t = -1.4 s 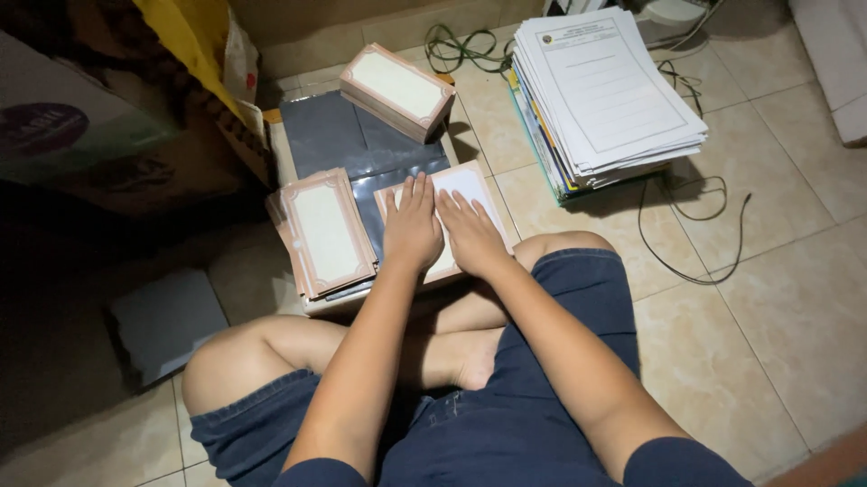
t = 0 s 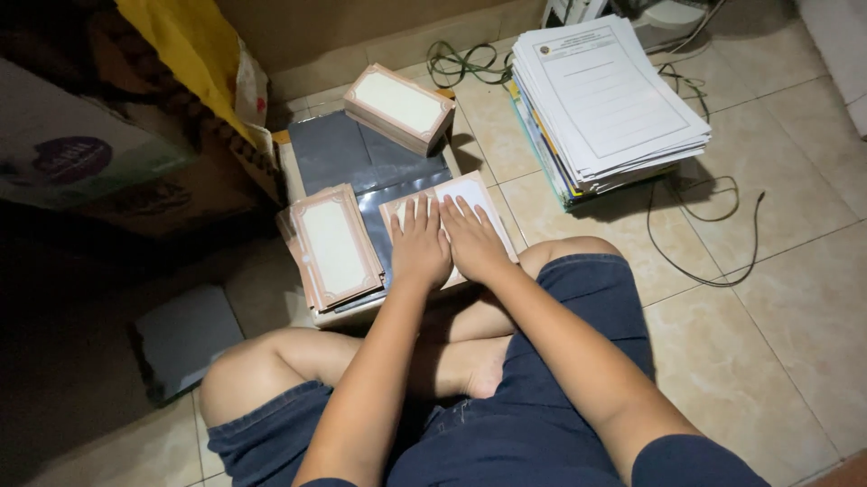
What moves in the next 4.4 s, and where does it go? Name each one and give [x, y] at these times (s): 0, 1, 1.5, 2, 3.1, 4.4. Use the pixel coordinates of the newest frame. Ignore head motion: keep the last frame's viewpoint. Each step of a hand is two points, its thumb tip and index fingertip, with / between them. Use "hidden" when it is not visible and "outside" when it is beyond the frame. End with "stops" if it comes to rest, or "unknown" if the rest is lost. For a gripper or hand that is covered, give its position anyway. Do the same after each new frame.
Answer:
left hand: [441, 233]/[435, 204] [435, 218]/[429, 186] [433, 212]/[428, 184] [439, 220]/[433, 192] [436, 234]/[426, 207] [429, 292]/[453, 258]
right hand: [452, 235]/[442, 207] [465, 248]/[449, 218] [460, 248]/[445, 221] [462, 247]/[447, 220] [462, 253]/[436, 227] [468, 237]/[458, 222]

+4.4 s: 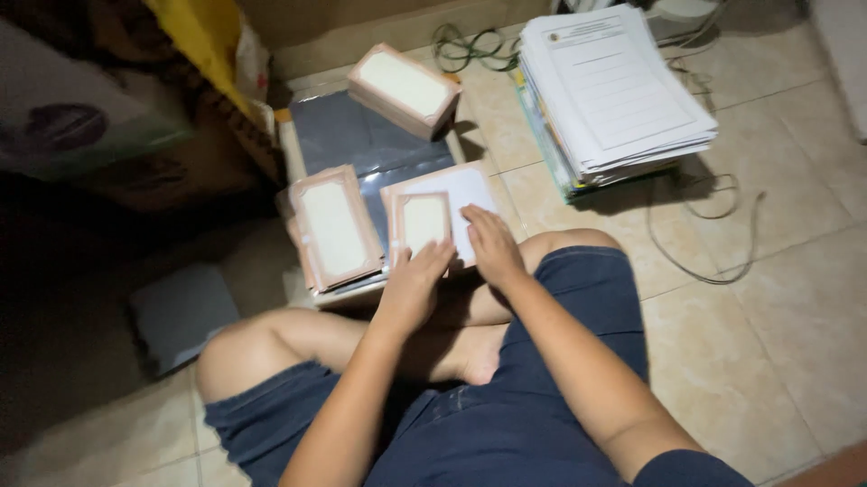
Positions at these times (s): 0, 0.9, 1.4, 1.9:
folded pink-bordered cream card: [424, 226] [330, 223] stops
left hand: [429, 280]/[455, 247] [394, 248]/[393, 232] [397, 248]/[400, 232] [428, 262]/[433, 237]
right hand: [471, 226]/[462, 211] [310, 346]/[306, 318] [295, 436]/[292, 413] unknown

